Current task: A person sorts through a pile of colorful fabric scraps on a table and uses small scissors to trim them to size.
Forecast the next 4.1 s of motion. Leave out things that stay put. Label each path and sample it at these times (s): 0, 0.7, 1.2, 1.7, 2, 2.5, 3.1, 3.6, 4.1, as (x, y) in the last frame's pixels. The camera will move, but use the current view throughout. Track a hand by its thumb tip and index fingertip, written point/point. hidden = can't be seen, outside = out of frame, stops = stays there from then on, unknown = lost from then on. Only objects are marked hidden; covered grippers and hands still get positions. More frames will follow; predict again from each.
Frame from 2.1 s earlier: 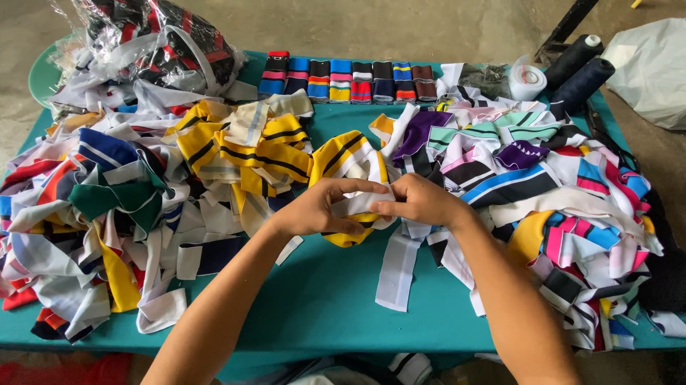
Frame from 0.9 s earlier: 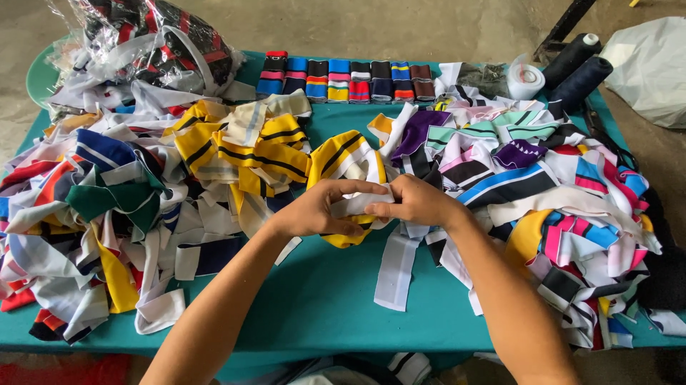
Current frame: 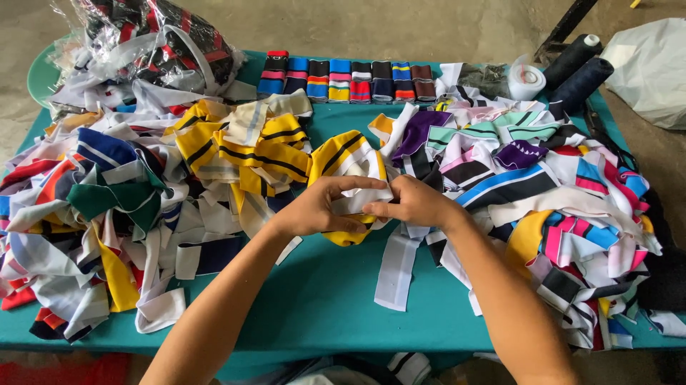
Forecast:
yellow fabric strip with black stripes and white edging: (347, 182) (346, 182) (346, 185) (356, 191) (362, 180) (356, 186) (354, 180) (354, 185) (350, 181)
small red-handled scissors: hidden hidden (388, 172) (427, 147) (444, 142) (395, 169) (412, 155) (409, 158) (414, 153)
left hand: (367, 229)/(388, 184) (363, 228)/(385, 180) (371, 229)/(375, 147) (355, 192)/(352, 142) (342, 175)/(344, 166) (347, 167)/(323, 162) (350, 161)/(339, 195) (361, 167)/(365, 171) (345, 168)/(316, 140)
right hand: (363, 212)/(379, 226) (378, 212)/(397, 229) (360, 196)/(365, 187) (402, 151)/(411, 157) (421, 146)/(427, 147) (380, 175)/(382, 181) (385, 162)/(397, 163) (387, 159)/(390, 153) (387, 164)/(393, 156)

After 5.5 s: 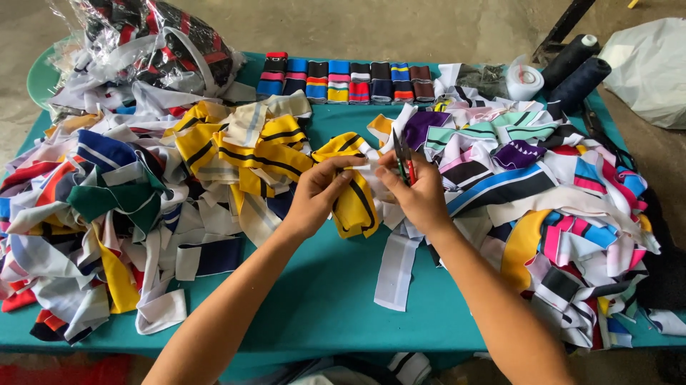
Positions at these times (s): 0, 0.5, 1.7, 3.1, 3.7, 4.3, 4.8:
small red-handled scissors: (403, 161) (368, 190) hidden hidden hidden hidden hidden
left hand: (351, 168)/(366, 156) (337, 165)/(331, 133) (361, 170)/(352, 140) (358, 163)/(345, 135) (358, 163)/(344, 133) (362, 168)/(349, 134) (361, 170)/(347, 136)
right hand: (376, 169)/(380, 162) (374, 171)/(377, 213) (369, 169)/(381, 198) stops

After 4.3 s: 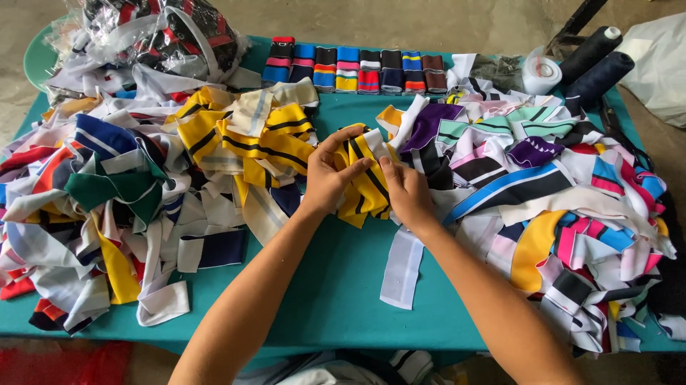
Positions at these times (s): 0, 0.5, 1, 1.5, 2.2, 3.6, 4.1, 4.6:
left hand: (371, 159)/(357, 124) (369, 161)/(355, 125) (372, 162)/(357, 124) (373, 164)/(360, 126) (371, 161)/(356, 123) (381, 171)/(368, 127) (384, 175)/(372, 130) (385, 176)/(371, 128)
right hand: (380, 155)/(384, 193) (380, 156)/(384, 194) (380, 152)/(382, 193) (383, 152)/(384, 193) (382, 147)/(383, 191) (387, 146)/(375, 182) (390, 147)/(376, 165) (390, 148)/(377, 162)

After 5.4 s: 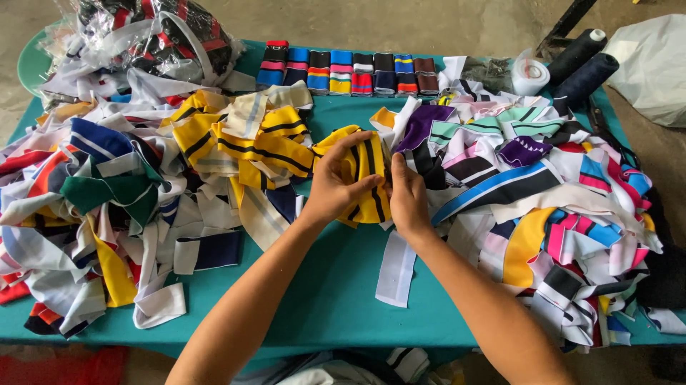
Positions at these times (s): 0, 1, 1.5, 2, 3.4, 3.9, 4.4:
left hand: (382, 178)/(367, 128) (376, 168)/(369, 141) (377, 168)/(367, 138) (377, 169)/(368, 138) (386, 180)/(381, 147) stops
right hand: (391, 148)/(367, 175) (389, 151)/(383, 195) (388, 151)/(382, 194) (389, 153)/(381, 194) (396, 152)/(376, 177) stops

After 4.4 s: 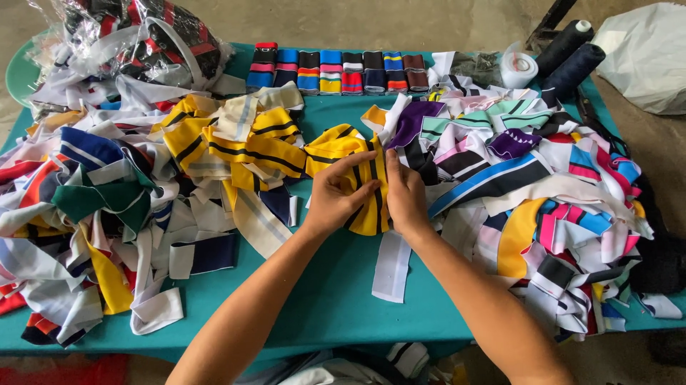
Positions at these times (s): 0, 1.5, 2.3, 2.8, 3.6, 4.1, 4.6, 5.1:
yellow fabric strip with black stripes and white edging: (360, 180) (366, 194) (362, 195) (361, 196) (358, 192) (360, 193) (358, 206) (363, 193)
small red-handled scissors: hidden (420, 143) (415, 147) (406, 162) (407, 151) (411, 151) (387, 165) (421, 168)
left hand: (380, 177)/(374, 144) (364, 160)/(365, 176) (368, 164)/(363, 151) (353, 160)/(354, 142) (353, 155)/(359, 163) (365, 167)/(355, 148) (370, 174)/(384, 151) (337, 165)/(313, 173)
right hand: (386, 147)/(370, 180) (391, 151)/(397, 156) (381, 154)/(389, 158) (382, 149)/(386, 165) (380, 153)/(382, 150) (382, 157)/(391, 151) (369, 182)/(371, 176) (400, 175)/(401, 176)

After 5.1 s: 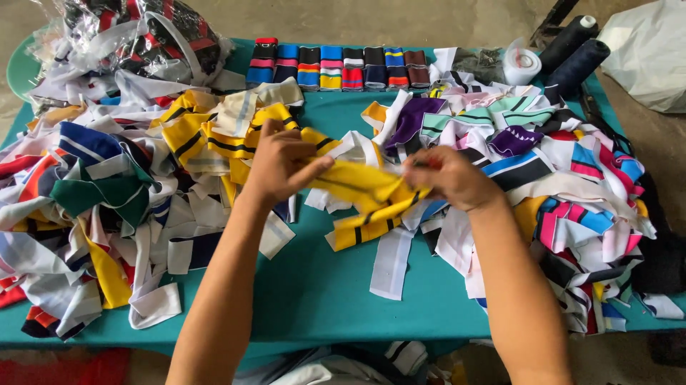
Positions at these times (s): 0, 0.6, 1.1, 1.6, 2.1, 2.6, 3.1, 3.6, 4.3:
yellow fabric strip with black stripes and white edging: (364, 190) (383, 144) (374, 196) (370, 201) (375, 204) (370, 203) (369, 203) (372, 206) (369, 210)
small red-handled scissors: (422, 165) (515, 109) (399, 158) (401, 153) (402, 155) (393, 161) hidden hidden (384, 163)
left hand: (338, 162)/(314, 170) (297, 153)/(299, 132) (347, 160)/(350, 124) (350, 170)/(353, 167) (362, 192)/(379, 159) (360, 176)/(367, 161) (359, 183)/(369, 163) (357, 180)/(365, 165) (364, 182)/(370, 165)
right hand: (401, 172)/(403, 173) (496, 106)/(486, 112) (371, 168)/(375, 173) (380, 175)/(379, 169) (380, 166)/(380, 165) (374, 180)/(374, 173) (393, 163)/(404, 189) (391, 170)/(392, 177) (364, 179)/(364, 173)

